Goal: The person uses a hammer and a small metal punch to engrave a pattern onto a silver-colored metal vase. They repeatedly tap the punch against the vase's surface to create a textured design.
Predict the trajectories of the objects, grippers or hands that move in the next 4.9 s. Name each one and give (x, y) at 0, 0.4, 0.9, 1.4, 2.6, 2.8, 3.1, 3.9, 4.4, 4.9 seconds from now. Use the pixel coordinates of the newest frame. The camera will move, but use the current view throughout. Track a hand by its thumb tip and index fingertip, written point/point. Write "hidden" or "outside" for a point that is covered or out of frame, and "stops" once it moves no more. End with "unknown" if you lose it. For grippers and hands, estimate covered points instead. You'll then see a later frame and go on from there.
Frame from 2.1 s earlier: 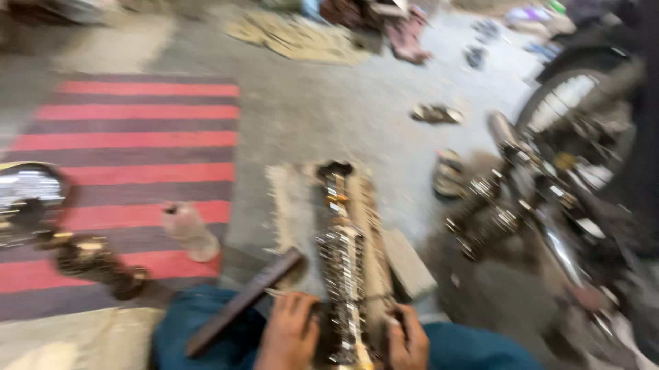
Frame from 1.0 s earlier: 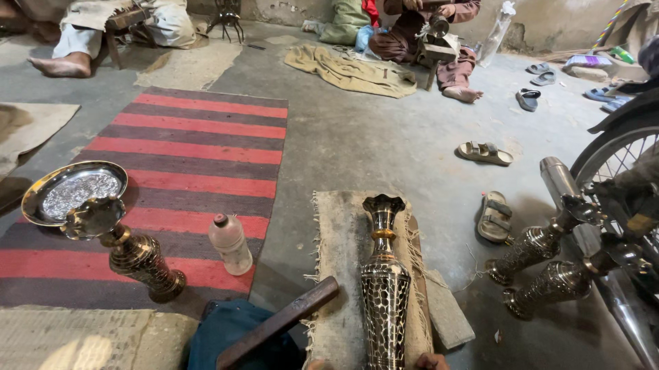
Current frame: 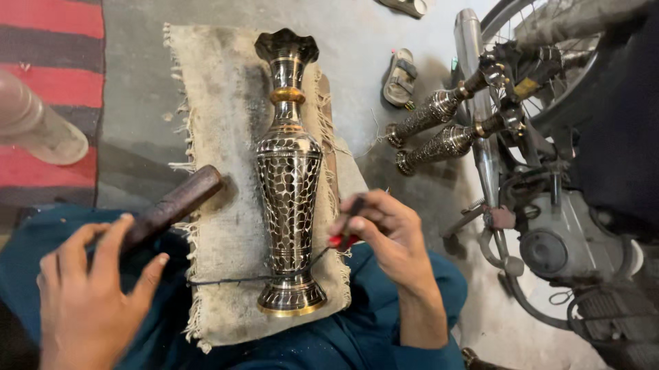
dark wooden stick hammer: (154, 220) (164, 247) (130, 289) (176, 252) (160, 218) (134, 242) (169, 218) (121, 236) (162, 214) (153, 219)
small metal punch: (350, 218) (303, 225) (302, 214) (301, 205) (306, 215) (306, 215) (306, 216) (301, 223) (301, 220) (314, 218)
left hand: (161, 262)/(131, 223) (166, 286)/(132, 249) (173, 307)/(138, 281) (195, 292)/(177, 226) (199, 261)/(194, 175) (193, 264)/(208, 181) (191, 264)/(201, 181) (186, 256)/(205, 177) (185, 260)/(200, 176) (172, 266)/(161, 191)
right hand: (352, 222)/(346, 206) (303, 243)/(299, 219) (300, 229)/(295, 206) (297, 218)/(293, 200) (305, 229)/(301, 208) (305, 233)/(300, 214) (305, 232)/(303, 212) (303, 235)/(299, 213) (303, 237)/(296, 216) (314, 226)/(306, 208)

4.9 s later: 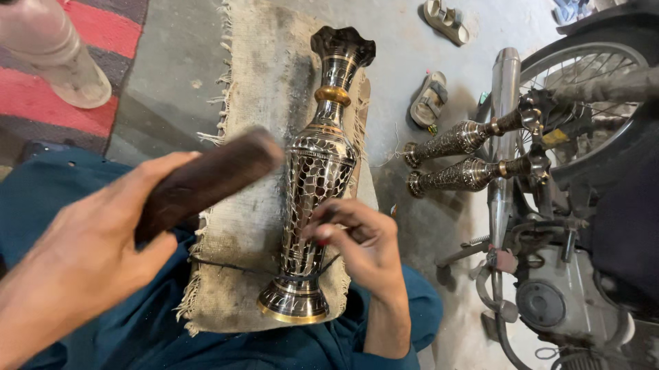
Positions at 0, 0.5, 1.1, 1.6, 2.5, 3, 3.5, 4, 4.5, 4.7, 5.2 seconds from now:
dark wooden stick hammer: (191, 191) (210, 260) (160, 329) (160, 367) (160, 367) (160, 367) (160, 367) (160, 352) (112, 308) (51, 267) (207, 234)
small metal punch: (323, 221) (304, 216) (307, 210) (317, 202) (314, 209) (311, 204) (308, 200) (317, 206) (303, 214) (303, 215) (296, 212)
left hand: (169, 238)/(177, 158) (178, 287)/(168, 208) (165, 352)/(142, 283) (32, 194)/(32, 181) (80, 209)/(78, 186) (96, 220)/(94, 188) outside (165, 334)/(154, 312) (104, 302)/(77, 259) (62, 303)/(23, 250) (154, 249)/(170, 175)
right hand: (321, 228)/(318, 209) (303, 230)/(299, 210) (305, 221)/(302, 205) (315, 213)/(312, 198) (310, 223)/(309, 204) (307, 219)/(305, 201) (307, 215)/(304, 198) (313, 219)/(312, 199) (297, 228)/(295, 206) (298, 227)/(295, 207) (294, 225)/(289, 206)

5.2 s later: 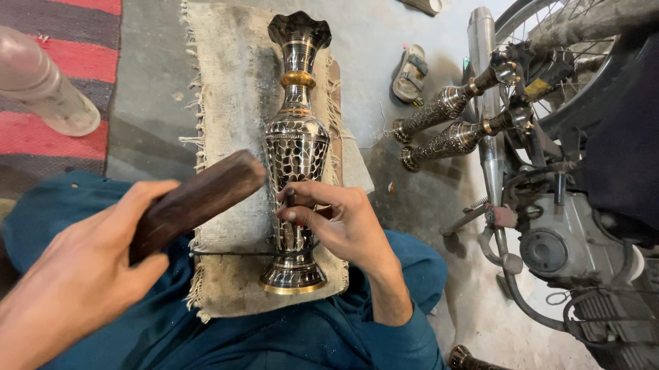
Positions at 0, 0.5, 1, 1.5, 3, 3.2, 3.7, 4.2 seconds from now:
dark wooden stick hammer: (183, 212) (192, 185) (197, 187) (194, 198) (207, 189) (204, 181) (150, 195) (161, 185)
small metal punch: (289, 200) (288, 202) (280, 205) (275, 213) (279, 211) (282, 208) (278, 222) (276, 223)
left hand: (162, 255)/(166, 185) (159, 235)/(175, 145) (157, 243)/(170, 150) (145, 240)/(182, 156) (155, 233)/(206, 144) (159, 229)/(199, 134) (140, 218)/(209, 149) (156, 209)/(221, 143)
right hand: (289, 213)/(282, 196) (288, 216)/(283, 195) (281, 222)/(279, 198) (280, 223)/(276, 199) (282, 225)/(276, 200) (283, 225)/(276, 205) (284, 228)/(279, 212) (283, 229)/(279, 215)

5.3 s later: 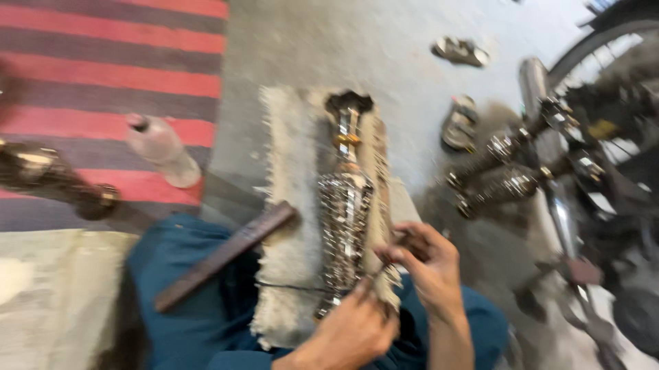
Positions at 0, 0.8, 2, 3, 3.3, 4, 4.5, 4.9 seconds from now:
dark wooden stick hammer: (226, 257) (236, 250) (273, 238) (243, 252) (268, 240) (242, 256) (239, 258) (232, 259)
small metal punch: (393, 250) (352, 248) (347, 253) (347, 261) (348, 258) (343, 265) (339, 274) (335, 274)
left hand: (382, 331)/(381, 311) (233, 281)/(224, 240) (246, 280)/(267, 212) (248, 274)/(274, 207) (245, 279)/(269, 209) (240, 281)/(266, 209) (229, 280)/(266, 214) (220, 287)/(260, 220)
right hand: (394, 251)/(396, 231) (351, 264)/(345, 242) (348, 266)/(348, 242) (348, 271)/(347, 250) (349, 273)/(346, 251) (347, 275)/(343, 254) (343, 278)/(339, 260) (339, 280)/(335, 263)

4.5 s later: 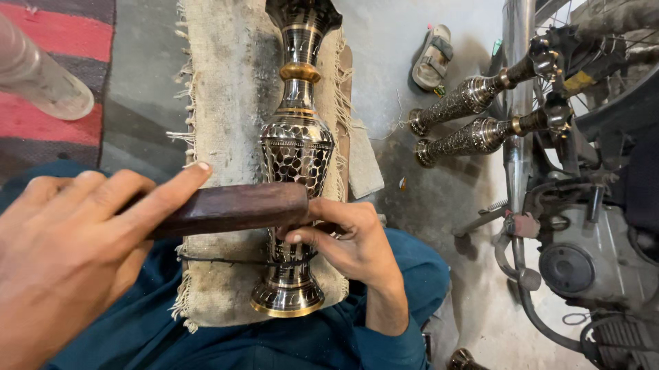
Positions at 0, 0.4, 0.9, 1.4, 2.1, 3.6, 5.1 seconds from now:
dark wooden stick hammer: (160, 216) (151, 217) (153, 215) (177, 204) (189, 193) (165, 176) (108, 226)
small metal punch: (288, 230) (284, 231) (281, 234) (285, 221) (297, 222) (341, 205) (316, 221)
left hand: (151, 239)/(194, 160) (141, 247)/(188, 167) (138, 250)/(183, 164) (150, 244)/(192, 157) (160, 228)/(211, 145) (135, 224)/(154, 146) (160, 325)/(141, 253)
right hand: (293, 235)/(289, 216) (289, 237)/(284, 218) (286, 239)/(282, 220) (287, 238)/(282, 220) (295, 237)/(290, 222) (340, 208)/(340, 195) (301, 227)/(298, 197)

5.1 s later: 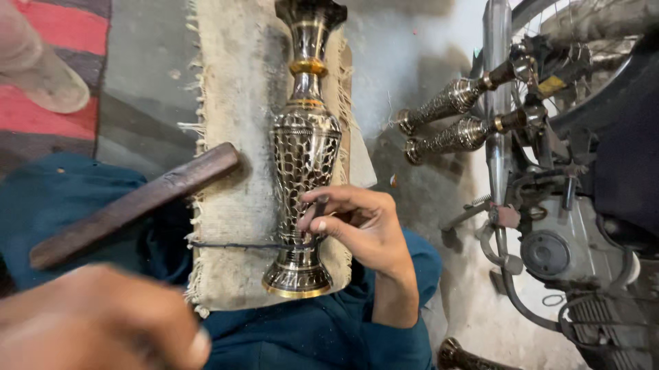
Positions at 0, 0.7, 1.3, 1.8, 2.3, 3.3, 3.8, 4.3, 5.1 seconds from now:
dark wooden stick hammer: (136, 206) (172, 194) (207, 198) (170, 203) (161, 204) (179, 194) (150, 208) (157, 202) (139, 209)
small metal punch: (317, 213) (298, 203) (300, 194) (299, 195) (290, 200) (285, 206) (282, 219) (281, 215) (276, 229)
left hand: (185, 302)/(168, 232) (168, 237)/(157, 196) (188, 232)/(199, 151) (183, 223)/(209, 149) (163, 233)/(191, 148) (155, 237)/(181, 149) (147, 241)/(191, 156) (137, 244)/(181, 156) (129, 235)/(186, 158)
right hand: (303, 219)/(299, 190) (297, 214)/(294, 193) (300, 212)/(299, 192) (299, 207)/(301, 183) (291, 214)/(289, 192) (292, 220)/(289, 196) (289, 224)/(286, 199) (286, 230)/(284, 206) (284, 233)/(279, 210)

